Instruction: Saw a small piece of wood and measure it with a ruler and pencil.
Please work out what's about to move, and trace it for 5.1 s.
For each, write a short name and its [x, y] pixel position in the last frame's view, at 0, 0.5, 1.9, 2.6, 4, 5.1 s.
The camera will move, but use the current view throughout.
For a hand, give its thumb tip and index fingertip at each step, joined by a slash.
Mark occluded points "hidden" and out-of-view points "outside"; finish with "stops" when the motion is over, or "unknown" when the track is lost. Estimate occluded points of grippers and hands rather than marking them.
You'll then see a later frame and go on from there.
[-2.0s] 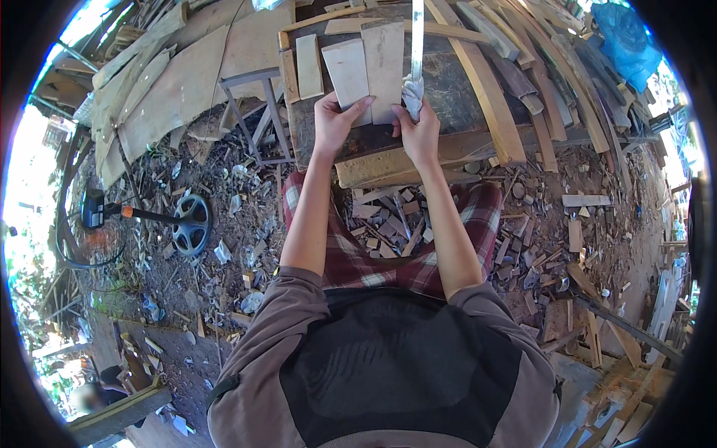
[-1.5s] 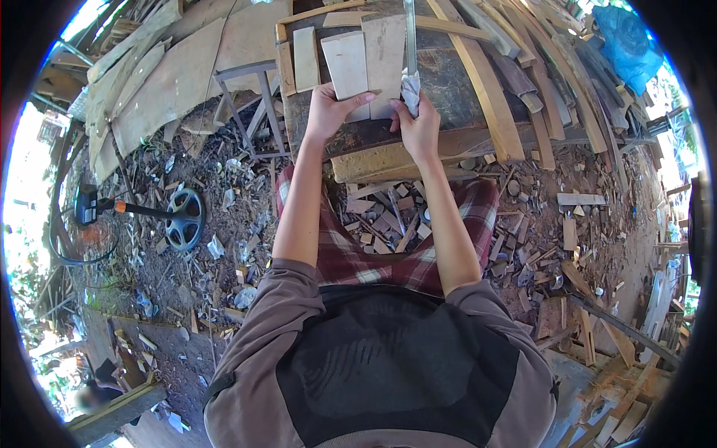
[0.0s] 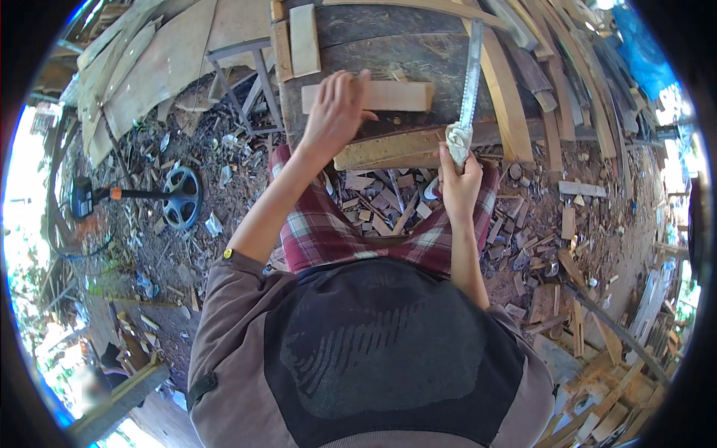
short pale wooden slat: [367, 95] [360, 103] [356, 104] [356, 102] [382, 64] [381, 79]
saw blade with cloth-wrapped handle: [465, 115] [470, 110] [434, 77] [455, 82] [462, 71] [458, 87]
left hand: [366, 107]/[364, 70] [371, 118]/[372, 82] [316, 127]/[316, 88] [318, 127]/[311, 82] [345, 86]/[343, 57] [346, 102]/[346, 69]
right hand: [442, 149]/[440, 149] [451, 143]/[449, 143] [424, 111]/[442, 102] [442, 111]/[456, 108] [460, 102]/[467, 85] [580, 76]/[580, 72]

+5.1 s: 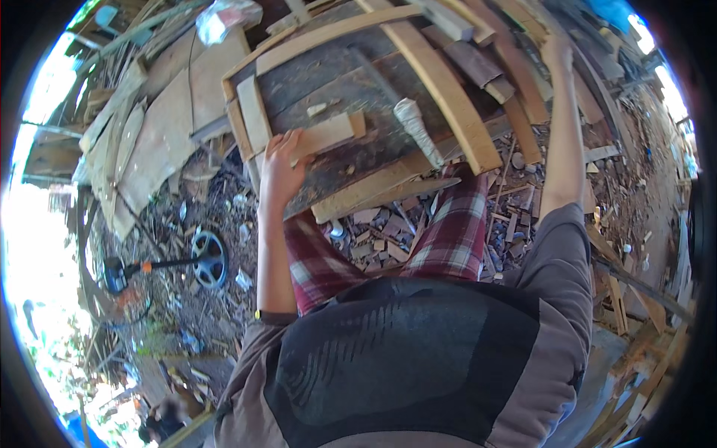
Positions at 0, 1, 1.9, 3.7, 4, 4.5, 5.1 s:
yellow and black pencil: hidden [408, 107] [370, 101] [376, 104] [362, 101] [378, 109] [370, 103]
right hand: [544, 40]/[543, 35] [409, 94]/[403, 104] [359, 89]/[378, 109] [365, 86]/[384, 109] [363, 81]/[379, 104] [357, 100]/[376, 123] [350, 93]/[371, 115]

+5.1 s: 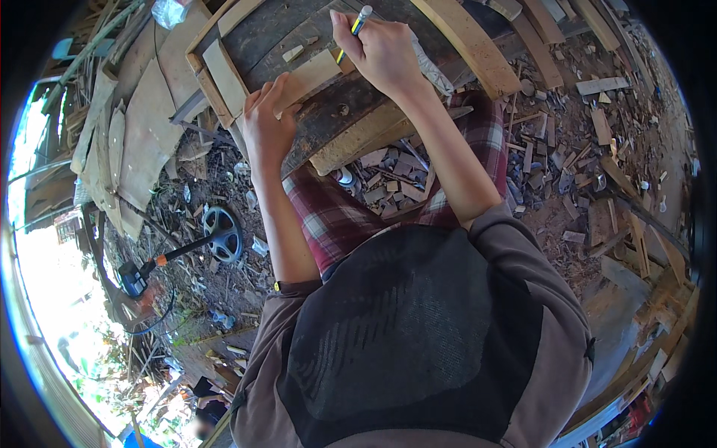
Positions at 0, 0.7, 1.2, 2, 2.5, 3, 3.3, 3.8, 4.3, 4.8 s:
yellow and black pencil: [354, 32] [363, 29] [371, 37] [357, 23] [377, 61] [411, 44] [394, 45] [385, 43] [371, 39] [373, 50]
right hand: [327, 25]/[358, 47] [334, 21]/[359, 44] [344, 25]/[358, 42] [328, 16]/[354, 36] [347, 47]/[365, 62] [408, 23]/[389, 36] [368, 43]/[372, 47] [354, 46]/[368, 50] [346, 43]/[361, 48] [350, 49]/[364, 54]

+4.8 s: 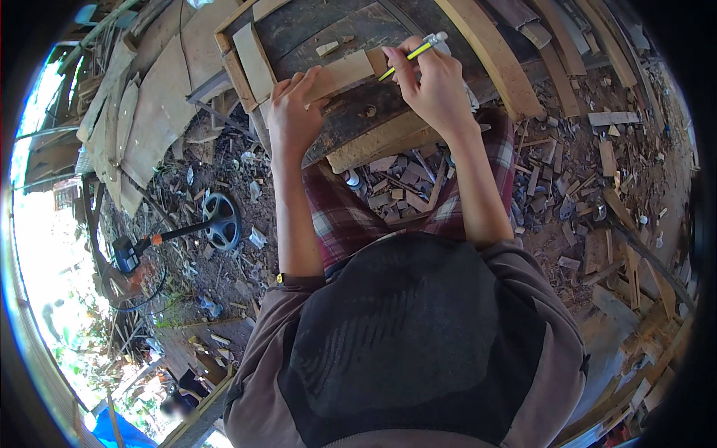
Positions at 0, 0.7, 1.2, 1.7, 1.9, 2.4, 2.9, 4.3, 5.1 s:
short pale wooden slat: [327, 78] [262, 51] [251, 65] stops
longer tan wooden slat: [378, 60] [378, 60] [378, 60] [378, 60] [322, 85] [318, 89] [321, 95] [324, 109] [326, 108]
saw blade with cloth-wrapped handle: [427, 38] [427, 38] [427, 38] [427, 38] [427, 38] [427, 38] [427, 38] [431, 125] [430, 124]
yellow and black pencil: [409, 57] [465, 92] [475, 80] [577, 55] [574, 35] outside hidden hidden hidden
left hand: [323, 102]/[319, 66] [275, 75]/[249, 50] [308, 72]/[289, 58] [346, 90]/[325, 68] [345, 92]/[323, 71] [343, 94]/[324, 76] [348, 96]/[326, 76] [379, 92]/[382, 72] [381, 91]/[382, 73]
right hand: [388, 53]/[400, 59] [453, 80]/[449, 82] [471, 78]/[465, 70] [575, 50]/[572, 44] [577, 40]/[573, 29] [546, 15]/[546, 4] [500, 54]/[497, 44] [451, 156]/[450, 130] [446, 157]/[451, 139]

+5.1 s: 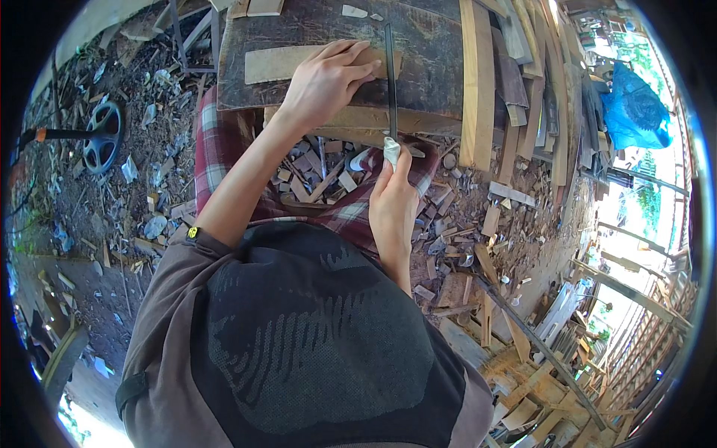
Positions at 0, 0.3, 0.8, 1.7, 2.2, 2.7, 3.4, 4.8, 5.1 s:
saw blade with cloth-wrapped handle: [392, 130] [393, 118] [392, 131] [393, 115] [392, 116] [392, 123] [391, 113] stops
right hand: [388, 165]/[399, 151] [390, 151]/[398, 146] [387, 165]/[397, 161] [388, 150]/[398, 144] [386, 153]/[396, 148] [387, 157]/[397, 152] [383, 147]/[393, 143] [377, 147]/[388, 141] [377, 146]/[386, 142]

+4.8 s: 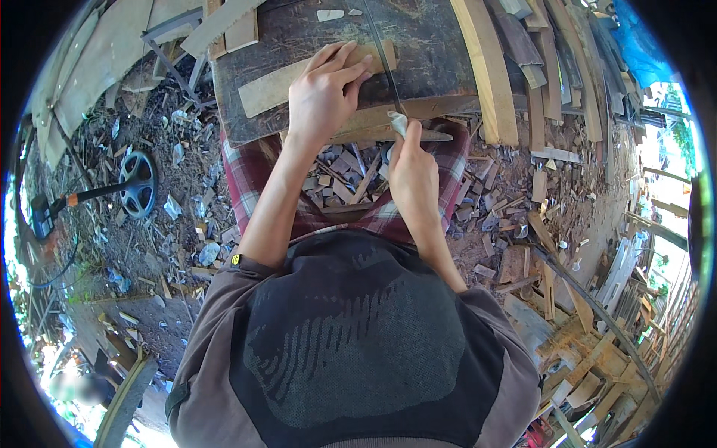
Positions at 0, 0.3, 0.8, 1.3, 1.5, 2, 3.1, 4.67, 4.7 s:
saw blade with cloth-wrapped handle: [398, 108] [399, 110] [396, 105] [395, 100] [399, 133] [400, 122] [397, 116] [403, 154] [403, 152]
right hand: [398, 143]/[408, 134] [398, 142]/[406, 135] [399, 144]/[408, 137] [396, 141]/[407, 131] [399, 167]/[408, 156] [401, 160]/[411, 152] [400, 155]/[409, 150] [403, 191]/[412, 183] [403, 190]/[412, 183]

